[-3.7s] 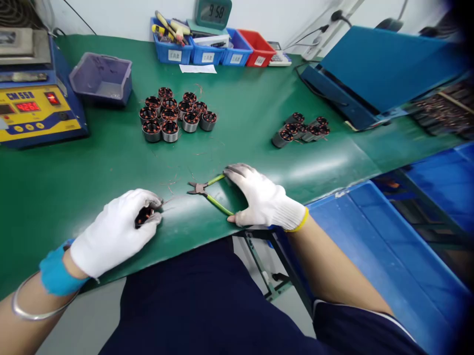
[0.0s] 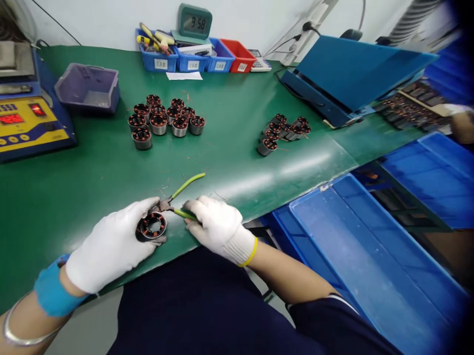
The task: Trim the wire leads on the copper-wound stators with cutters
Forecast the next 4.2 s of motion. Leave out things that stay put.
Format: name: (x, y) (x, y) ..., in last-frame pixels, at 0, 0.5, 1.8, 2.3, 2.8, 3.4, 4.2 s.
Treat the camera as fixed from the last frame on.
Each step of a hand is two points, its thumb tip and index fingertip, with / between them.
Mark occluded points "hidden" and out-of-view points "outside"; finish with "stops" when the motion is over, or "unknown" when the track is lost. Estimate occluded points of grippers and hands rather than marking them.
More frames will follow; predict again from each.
green-handled cutters: (172, 204) (186, 180) stops
copper-wound stator: (152, 226) (142, 220) (145, 221) (145, 221) (145, 222) (145, 226) (154, 234)
left hand: (155, 233)/(159, 200) (160, 223)/(144, 187) (162, 227)/(141, 182) (160, 227)/(141, 182) (161, 228)/(145, 184) (163, 232)/(157, 210) (158, 230)/(159, 226)
right hand: (188, 219)/(185, 209) (157, 221)/(159, 214) (161, 219)/(167, 222) (157, 220)/(166, 215) (175, 216)/(181, 217) (162, 225)/(162, 224) (157, 241)/(170, 239)

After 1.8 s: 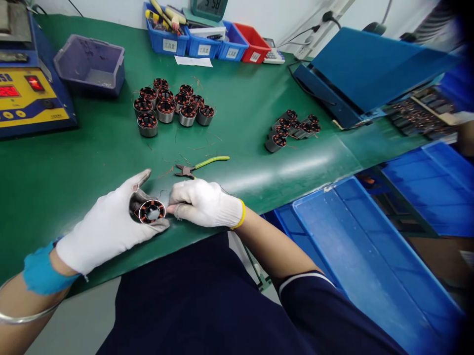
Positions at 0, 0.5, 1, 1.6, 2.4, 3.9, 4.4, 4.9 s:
copper-wound stator: (149, 210) (149, 210) (149, 211) (149, 215) (160, 223) (161, 225) (158, 240) (151, 237)
left hand: (167, 218)/(146, 170) (165, 217)/(146, 169) (166, 218)/(149, 172) (168, 223)/(163, 200) (163, 220)/(164, 216) (164, 217)/(170, 226) (142, 214)/(154, 230) (160, 241)/(162, 213)
right hand: (166, 209)/(171, 212) (161, 210)/(171, 206) (180, 207)/(185, 208) (166, 216)/(166, 214) (162, 231)/(175, 229) (182, 234)/(190, 241) (185, 246)/(188, 250) (169, 243)/(179, 246)

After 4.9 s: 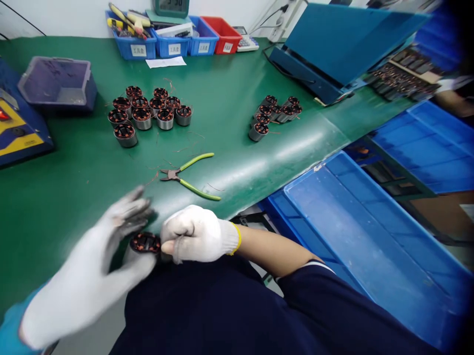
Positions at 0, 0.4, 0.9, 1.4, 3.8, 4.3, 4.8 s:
green-handled cutters: (179, 175) (179, 175) (180, 176) (181, 170) (159, 204) stops
copper-wound stator: (144, 248) (141, 225) (130, 212) (126, 211) (276, 120) stops
copper-wound stator: (126, 135) (126, 135) (126, 135) (126, 135) (126, 135) (125, 137) (139, 228)
left hand: (149, 251)/(150, 222) (148, 231)/(137, 215) (135, 213)/(135, 211) (132, 205)/(134, 209) (107, 176)/(94, 165) (82, 172)/(67, 161) (146, 234)/(142, 189)
right hand: (156, 252)/(169, 253) (194, 201)/(192, 198) (208, 201)/(192, 163) (193, 183)/(186, 162) (208, 121)/(222, 87) (124, 136)/(121, 130) (161, 233)/(153, 205)

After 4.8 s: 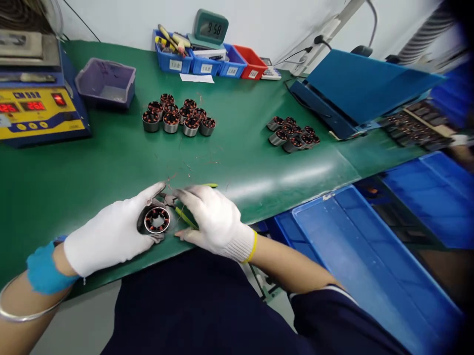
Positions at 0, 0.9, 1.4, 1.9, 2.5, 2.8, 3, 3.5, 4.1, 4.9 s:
green-handled cutters: (176, 203) (206, 175) stops
left hand: (161, 227)/(163, 185) (173, 223)/(154, 172) (171, 225)/(152, 171) (170, 226)/(153, 172) (170, 227)/(159, 175) (169, 226)/(160, 176) (169, 226)/(161, 177) (166, 221)/(162, 180) (166, 225)/(163, 190) (166, 223)/(166, 211)
right hand: (174, 229)/(170, 201) (163, 202)/(168, 205) (165, 206)/(173, 200) (166, 211)/(172, 204) (172, 223)/(178, 220) (175, 224)/(181, 219) (177, 227)/(185, 222) (177, 217)/(169, 209) (191, 216)/(188, 193) (170, 222)/(174, 218)

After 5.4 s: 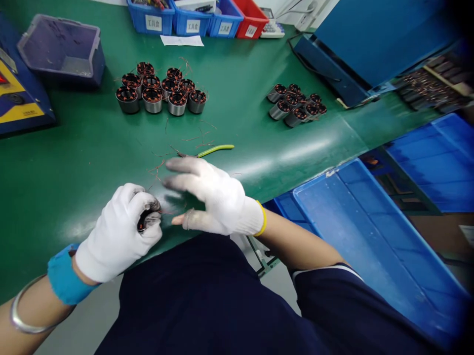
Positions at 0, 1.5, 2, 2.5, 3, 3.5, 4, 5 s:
green-handled cutters: (201, 155) (201, 155) (201, 155) (201, 155) (201, 155) (195, 161) (197, 150) (162, 199)
copper-wound stator: (149, 216) (148, 232) (156, 233) (148, 241) (140, 210) (123, 198) (119, 195) (123, 193)
right hand: (166, 223)/(161, 192) (160, 251)/(174, 249) (169, 236)/(177, 242) (163, 239)/(172, 245) (201, 190)/(202, 193) (219, 180)/(215, 154) (212, 163)/(219, 156) (171, 229)/(150, 202)

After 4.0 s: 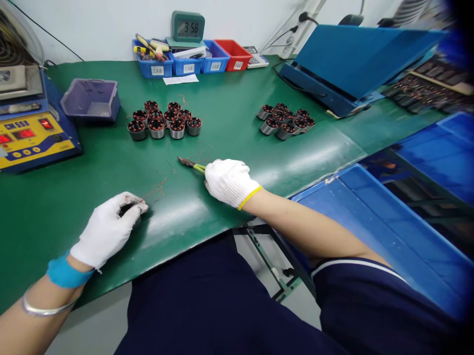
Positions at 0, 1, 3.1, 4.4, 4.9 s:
green-handled cutters: (196, 167) (166, 211) (165, 212) (181, 184) (302, 147)
copper-wound stator: (130, 210) (133, 208) (277, 129) stops
right hand: (210, 178)/(217, 172) (172, 235)/(156, 213) (209, 172)/(224, 140) (214, 223)/(198, 187) (284, 172)/(298, 156)

